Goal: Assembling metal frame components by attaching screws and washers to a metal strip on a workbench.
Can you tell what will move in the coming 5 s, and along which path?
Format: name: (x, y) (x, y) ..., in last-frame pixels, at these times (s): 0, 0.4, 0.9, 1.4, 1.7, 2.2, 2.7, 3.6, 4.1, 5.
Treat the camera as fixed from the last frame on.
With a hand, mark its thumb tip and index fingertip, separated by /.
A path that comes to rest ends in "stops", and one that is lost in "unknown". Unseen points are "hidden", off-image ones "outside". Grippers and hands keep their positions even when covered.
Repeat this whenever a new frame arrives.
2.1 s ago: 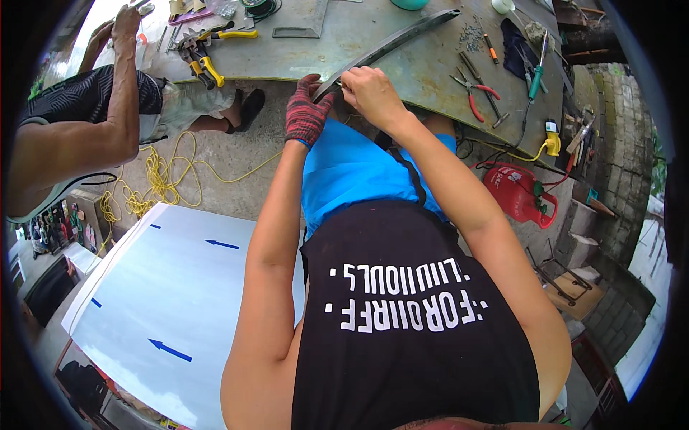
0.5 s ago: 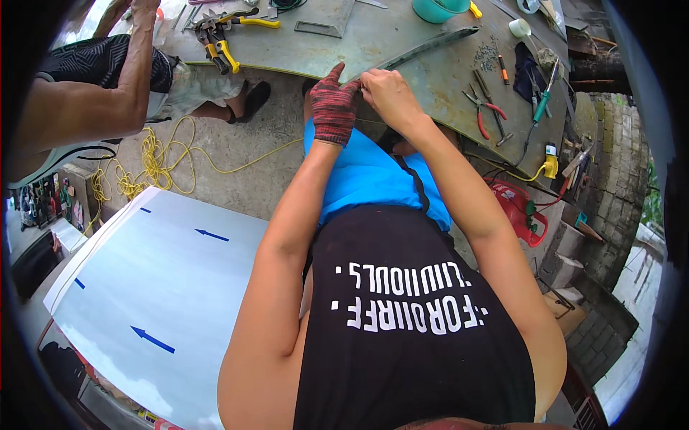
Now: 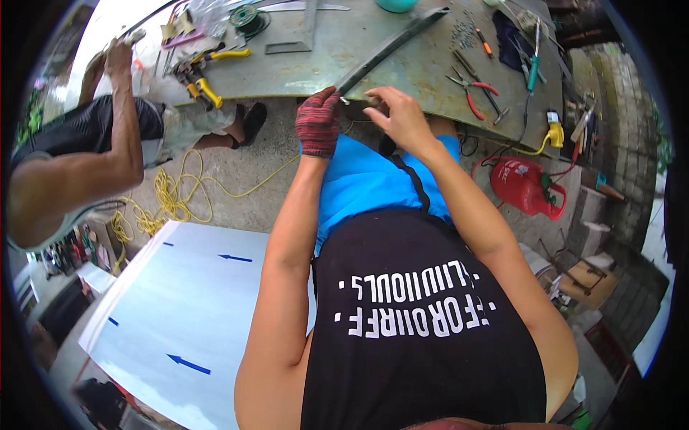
left hand: (337, 105)/(339, 93) (331, 101)/(334, 92) (332, 112)/(337, 97) (326, 109)/(322, 82) (331, 101)/(322, 79) (331, 103)/(323, 81) (323, 118)/(327, 99) stops
right hand: (368, 111)/(370, 95) (338, 107)/(346, 102) (344, 113)/(346, 115) (337, 107)/(340, 109) (337, 107)/(339, 108) (337, 107)/(339, 108) (336, 107)/(339, 110) (337, 105)/(338, 108) (342, 110)/(344, 105) (340, 108)/(344, 102)

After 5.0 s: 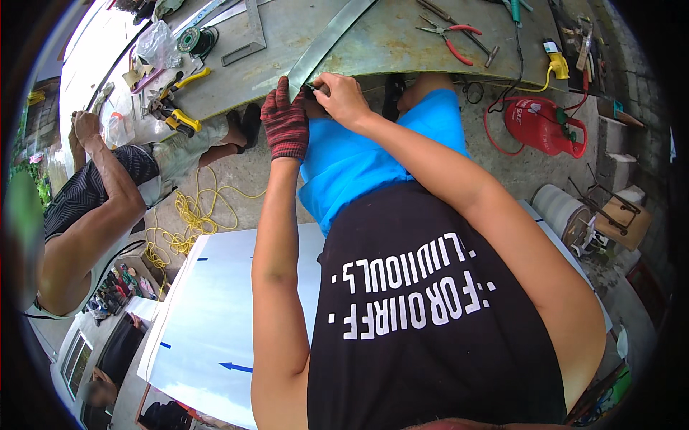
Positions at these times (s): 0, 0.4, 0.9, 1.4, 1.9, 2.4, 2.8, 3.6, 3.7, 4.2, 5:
left hand: (300, 110)/(302, 86) (305, 112)/(303, 88) (287, 107)/(275, 95) (293, 87)/(281, 72) (308, 105)/(309, 107) (310, 85)/(317, 87) (328, 97)/(319, 90) (314, 85)/(321, 92) stops
right hand: (316, 93)/(318, 86) (315, 91)/(317, 88) (315, 90)/(317, 89) (315, 91)/(316, 89) (316, 88)/(318, 85) (320, 89)/(322, 83) (326, 96)/(325, 87) (360, 101)/(357, 95) (371, 103)/(367, 98) (376, 103)/(370, 99) (318, 60)/(294, 58)

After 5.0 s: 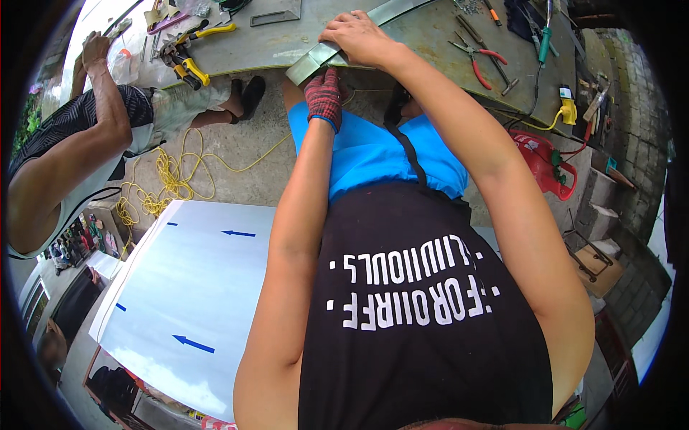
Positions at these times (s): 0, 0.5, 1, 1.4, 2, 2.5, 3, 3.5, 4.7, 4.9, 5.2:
right hand: (346, 45)/(322, 38) (345, 45)/(323, 35) (461, 55)/(457, 42) (498, 61)/(495, 51) (485, 23)/(480, 17) (474, 17)/(470, 13) (470, 18)/(468, 12) (469, 18)/(471, 15) (468, 20)/(472, 16) (463, 18)/(469, 16) (475, 18)/(480, 19)

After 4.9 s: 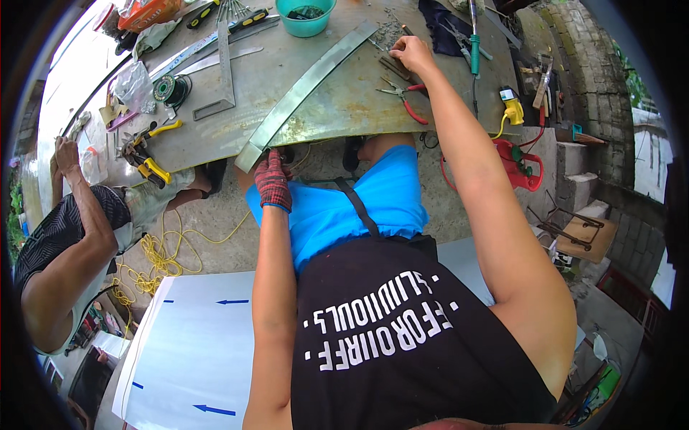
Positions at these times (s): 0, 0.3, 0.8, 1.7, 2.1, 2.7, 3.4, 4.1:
right hand: (389, 53)/(394, 48) (400, 50)/(405, 49) (399, 52)/(400, 50) (398, 47)/(400, 43) (404, 43)/(406, 41) (332, 115)/(332, 109) (275, 138)/(280, 134) (294, 142)/(275, 137)

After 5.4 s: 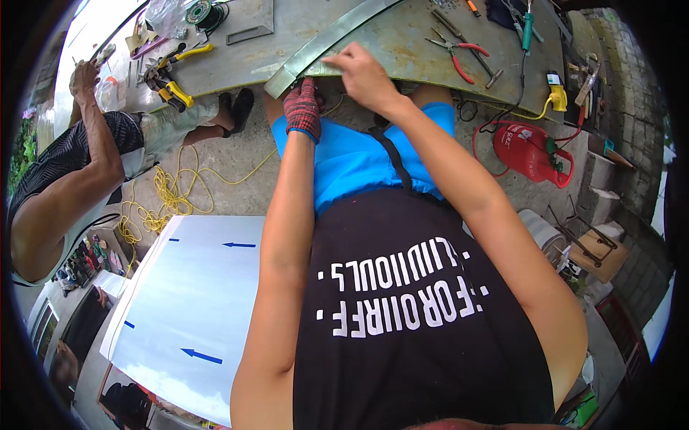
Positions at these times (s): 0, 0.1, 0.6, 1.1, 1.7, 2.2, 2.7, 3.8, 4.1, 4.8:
curved metal strip: (335, 34) (335, 31) (347, 23) (351, 28) (346, 30) (343, 28) (338, 28) (335, 30) (333, 31) (340, 25)
thin flat metal applicator stick: hidden hidden hidden outside outside (429, 17) (350, 75) (342, 72) (340, 74) (432, 20)
right hand: (343, 70)/(323, 63) (389, 44)/(372, 33) (520, 9)/(521, 7) outside outside (463, 34)/(460, 28) (377, 81)/(374, 76) (369, 78)/(365, 72) (365, 80)/(362, 75) (467, 42)/(466, 34)

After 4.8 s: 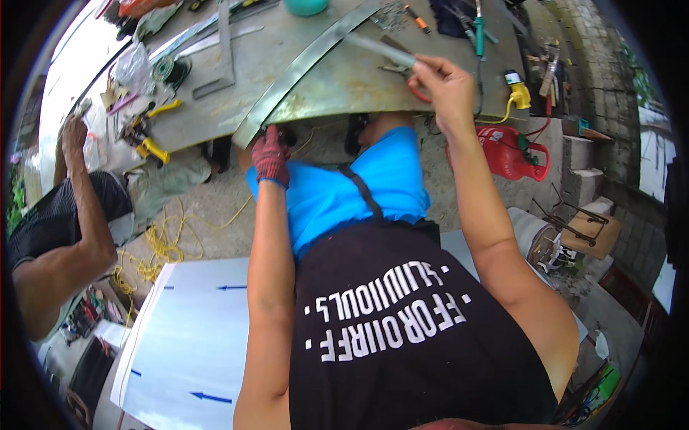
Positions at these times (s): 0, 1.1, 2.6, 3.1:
green-handled soldering iron: (479, 20) (485, 29) (366, 115) (355, 114)
left hand: (276, 124)/(283, 132) (284, 158)/(277, 135) (275, 117)/(284, 127) (276, 118)/(284, 127)
right hand: (419, 67)/(417, 58) (483, 25)/(497, 26) (400, 136)/(387, 114) (388, 134)/(373, 114)

